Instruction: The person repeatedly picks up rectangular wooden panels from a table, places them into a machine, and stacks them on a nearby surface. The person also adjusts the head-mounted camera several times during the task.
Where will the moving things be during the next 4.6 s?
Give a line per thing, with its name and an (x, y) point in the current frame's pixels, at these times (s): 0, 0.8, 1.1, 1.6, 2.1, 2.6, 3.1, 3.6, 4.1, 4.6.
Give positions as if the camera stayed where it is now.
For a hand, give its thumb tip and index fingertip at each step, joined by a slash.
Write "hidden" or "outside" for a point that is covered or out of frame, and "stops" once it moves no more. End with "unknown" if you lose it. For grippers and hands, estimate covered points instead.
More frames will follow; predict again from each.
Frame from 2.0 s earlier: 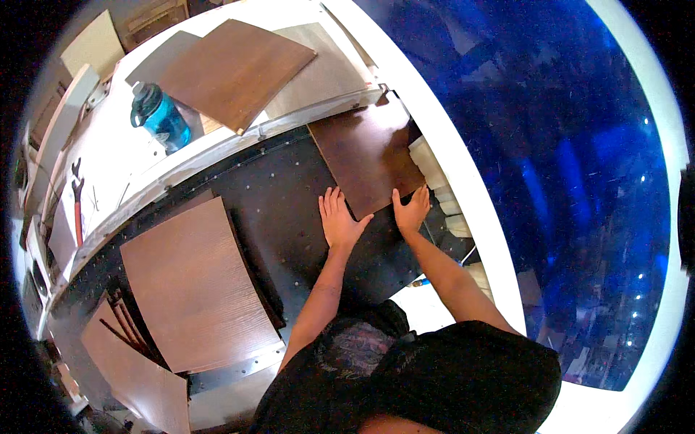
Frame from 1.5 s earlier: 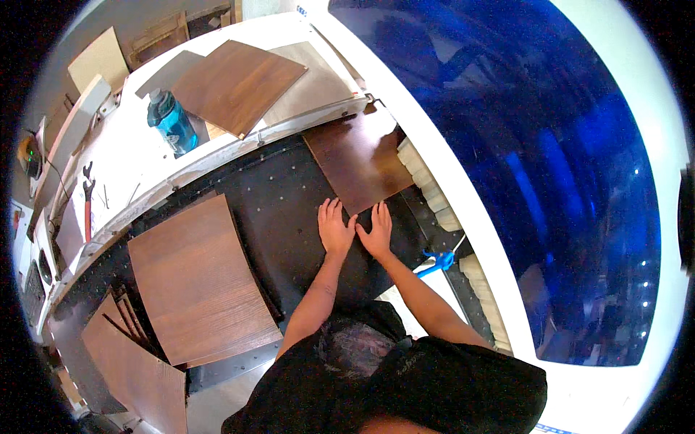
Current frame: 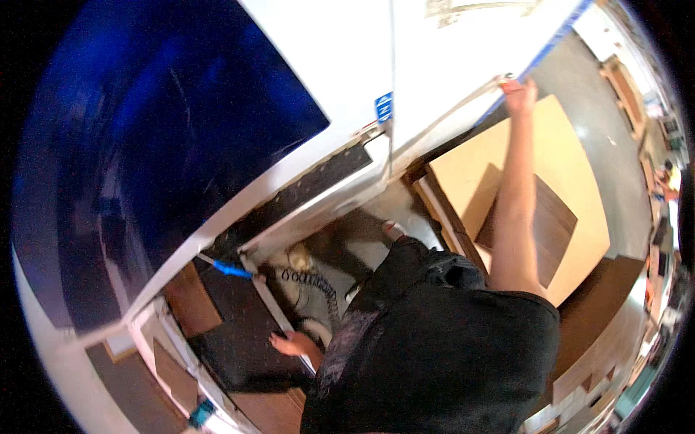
blue air blow gun: (229, 268) (229, 268) (229, 268) (231, 267) (307, 296) (357, 337) (371, 340) (349, 433) outside outside
left hand: (280, 330)/(269, 332) (305, 318)/(284, 325) (302, 302)/(279, 306) (300, 308)/(277, 305) (307, 325)/(304, 322) (351, 354)/(348, 351) (374, 381)/(372, 378) (369, 430)/outside outside outside
right hand: (523, 77)/(509, 75) (488, 103)/(481, 97) (381, 213)/(377, 213) (236, 250)/(240, 240) (316, 278)/(333, 277) (366, 321)/(377, 315) (369, 313)/(381, 309) (350, 409)/(363, 400) outside/(361, 425) outside

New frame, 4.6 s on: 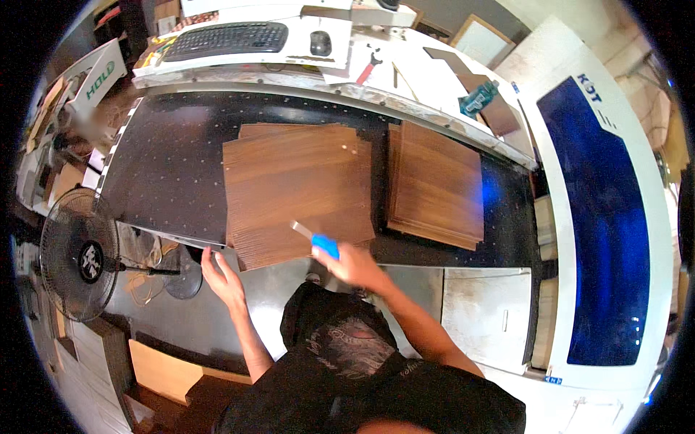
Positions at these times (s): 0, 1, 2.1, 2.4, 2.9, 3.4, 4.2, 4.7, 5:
blue air blow gun: (324, 245) (459, 322) (540, 263) stops
stack of brown wooden panels: (299, 193) (299, 193) (299, 193) (299, 193) (299, 193) (299, 193) (293, 193) (292, 190) (282, 191)
left hand: (222, 252)/(213, 246) (379, 191)/(371, 174) (394, 176)/(378, 159) (394, 177)/(376, 161) (403, 204)/(397, 187) (349, 319)/(346, 312) (236, 232)/(219, 218) (247, 199)/(240, 192) (241, 194)/(239, 189)
right hand: (322, 249)/(339, 267) (437, 326)/(427, 341) (533, 257)/(524, 265) (512, 273)/(517, 276) (450, 297)/(451, 294) (411, 290)/(407, 286) (349, 206)/(369, 198) (344, 214)/(375, 205) (330, 223)/(368, 222)

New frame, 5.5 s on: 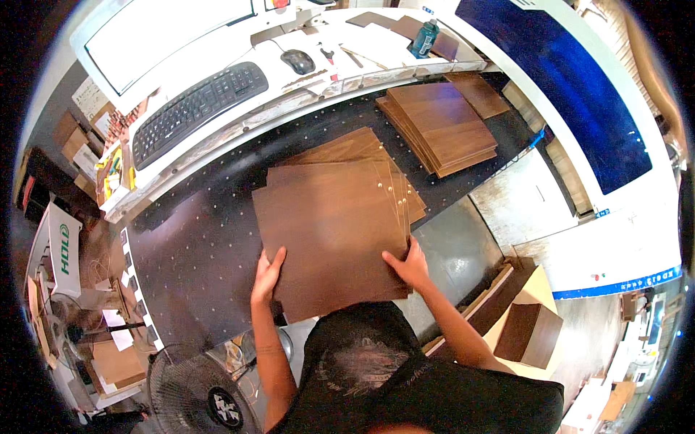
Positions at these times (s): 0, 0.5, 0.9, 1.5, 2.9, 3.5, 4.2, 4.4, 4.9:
stack of brown wooden panels: (333, 237) (328, 242) (336, 219) (334, 162) (351, 163) (331, 173) (317, 203) (296, 246) outside
left hand: (284, 249)/(279, 241) (262, 241)/(269, 247) (260, 219)/(270, 222) (223, 192)/(223, 172) (240, 168)/(227, 158) (212, 208)/(220, 186) (269, 292)/(264, 275) (302, 372)/(276, 339) outside
right hand: (384, 255)/(414, 236) (382, 241)/(389, 239) (390, 236)/(405, 223) (391, 182)/(409, 151) (403, 158)/(429, 131) (390, 192)/(408, 173) (393, 186)/(392, 182) (362, 184)/(356, 177) (312, 317)/(281, 299)

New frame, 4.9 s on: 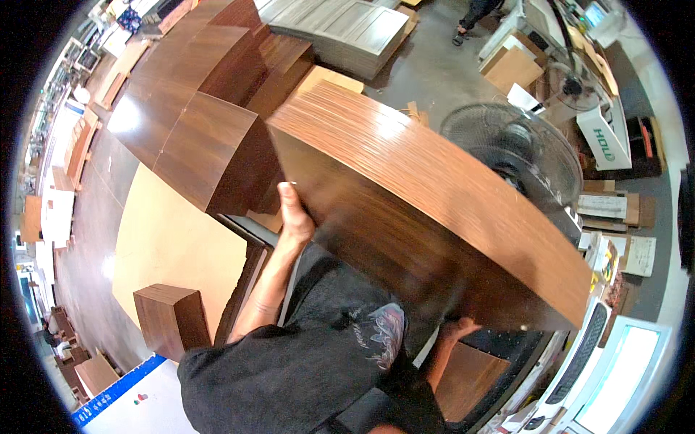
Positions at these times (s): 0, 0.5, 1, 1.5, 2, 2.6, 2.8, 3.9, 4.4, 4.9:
stack of brown wooden panels: (418, 217) (318, 63) (368, 10) (367, 15) (307, 9) (306, 32) (308, 38) (309, 62) (301, 66) (300, 71)
left hand: (278, 185)/(313, 164) (215, 70)/(241, 87) outside/(318, 27) (332, 13)/(331, 37) (289, 31)/(298, 45) (266, 56)/(278, 71) (266, 61)/(274, 77) (279, 94)/(290, 101) (278, 94)/(287, 102) (283, 99)/(293, 110)
right hand: (471, 316)/(482, 297) (427, 137)/(432, 140) (436, 61)/(430, 75) (430, 50)/(430, 66) (380, 17)/(385, 36) (336, 18)/(351, 30) (333, 21)/(347, 32) (333, 47)/(343, 53) (330, 50)/(338, 57) (327, 54)/(334, 60)

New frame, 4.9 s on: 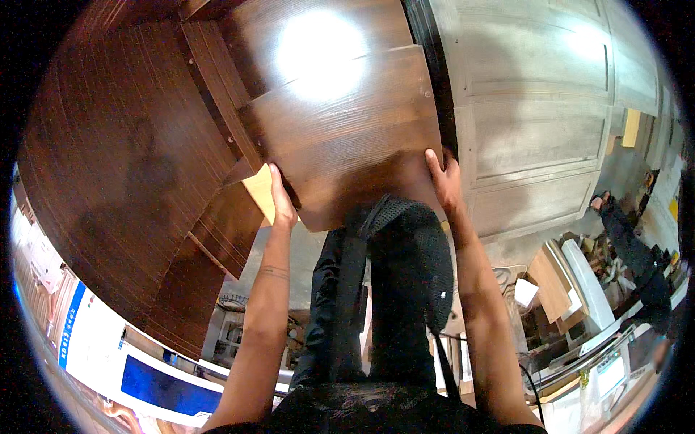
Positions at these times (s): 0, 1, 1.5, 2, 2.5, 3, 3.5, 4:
stack of brown wooden panels: (345, 136) (350, 136) (328, 62) (325, 53) (319, 52) (311, 52) stops
left hand: (273, 170)/(290, 165) (298, 208)/(313, 199) (277, 154)/(291, 147) (271, 145)/(280, 135) (317, 192)/(325, 182) (339, 265)/(336, 254) (360, 331)/(330, 288) outside
right hand: (428, 150)/(432, 148) (429, 196)/(417, 202) (421, 114)/(403, 129) (420, 113)/(397, 126) (426, 111)/(430, 110) (416, 100)/(421, 104) (431, 179)/(423, 161) (197, 379)/(171, 333)

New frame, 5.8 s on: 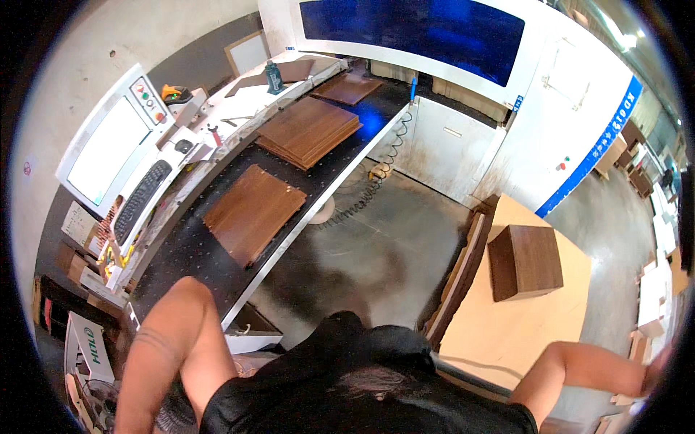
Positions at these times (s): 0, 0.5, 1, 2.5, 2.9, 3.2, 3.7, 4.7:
brown wooden panel: (347, 88) (347, 88) (347, 88) (351, 82) (359, 79) (362, 79) (362, 86) (380, 101)
blue air blow gun: (414, 87) (414, 87) (414, 87) (403, 86) (383, 83) (414, 87) (420, 93) (416, 104)

